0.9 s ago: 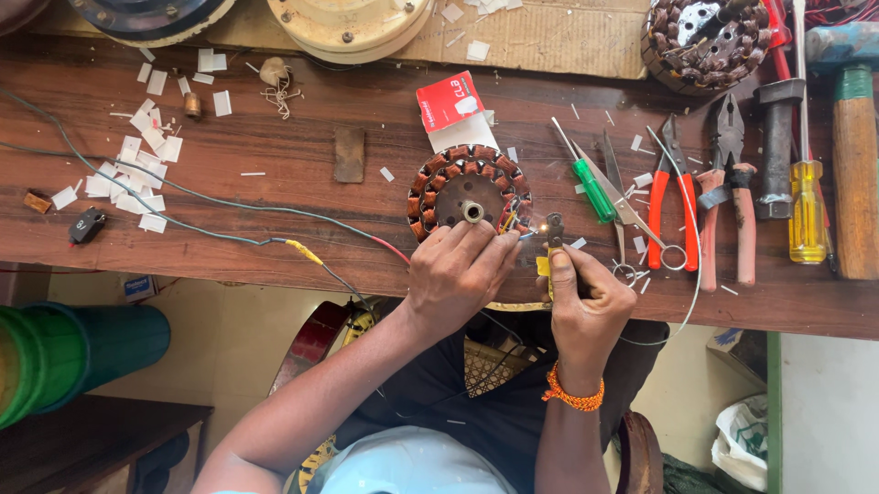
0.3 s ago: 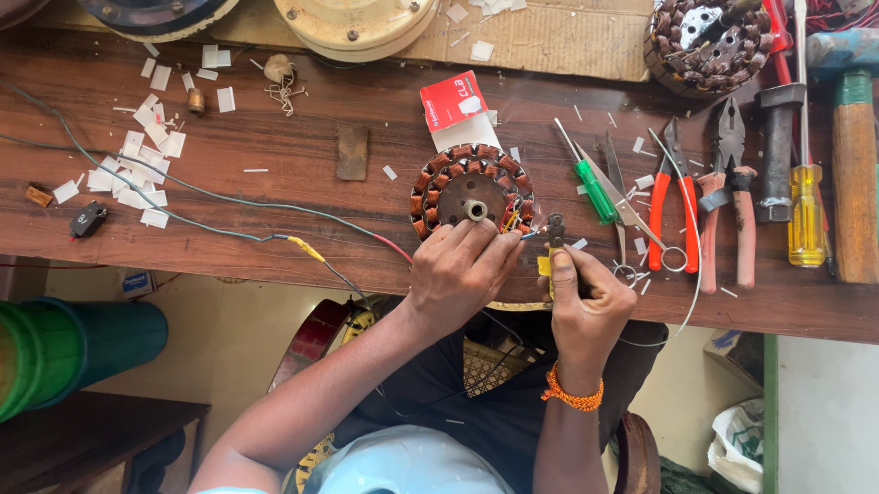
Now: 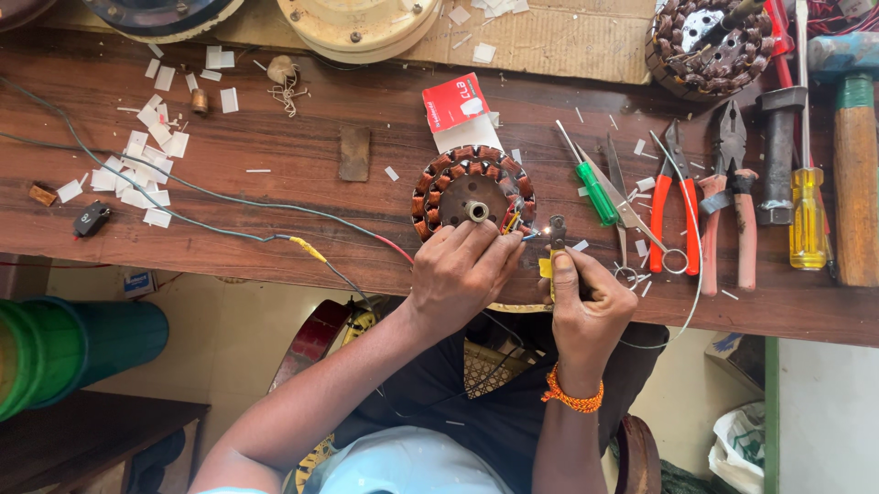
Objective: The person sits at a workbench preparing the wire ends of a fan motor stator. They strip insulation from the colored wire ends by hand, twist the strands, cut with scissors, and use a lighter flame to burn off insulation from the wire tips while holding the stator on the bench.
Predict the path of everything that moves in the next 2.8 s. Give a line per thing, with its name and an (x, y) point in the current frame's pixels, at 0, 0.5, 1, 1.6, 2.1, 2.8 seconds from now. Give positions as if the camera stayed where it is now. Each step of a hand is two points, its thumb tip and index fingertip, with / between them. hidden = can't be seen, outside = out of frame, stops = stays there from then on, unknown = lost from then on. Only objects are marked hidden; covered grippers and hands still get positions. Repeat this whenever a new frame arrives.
yellow-handled wire stripper: (558, 254) (556, 253) (559, 252) (561, 250) (569, 246) (568, 238)
left hand: (519, 246)/(513, 234) (518, 244)/(512, 234) (521, 246)/(515, 233) (524, 243)/(518, 230) (526, 239)/(521, 226) (510, 231)/(494, 211)
right hand: (561, 254)/(556, 249) (559, 252)/(554, 249) (561, 253)/(556, 250) (564, 251)/(557, 247) (573, 248)/(565, 246) (567, 237)/(566, 227)

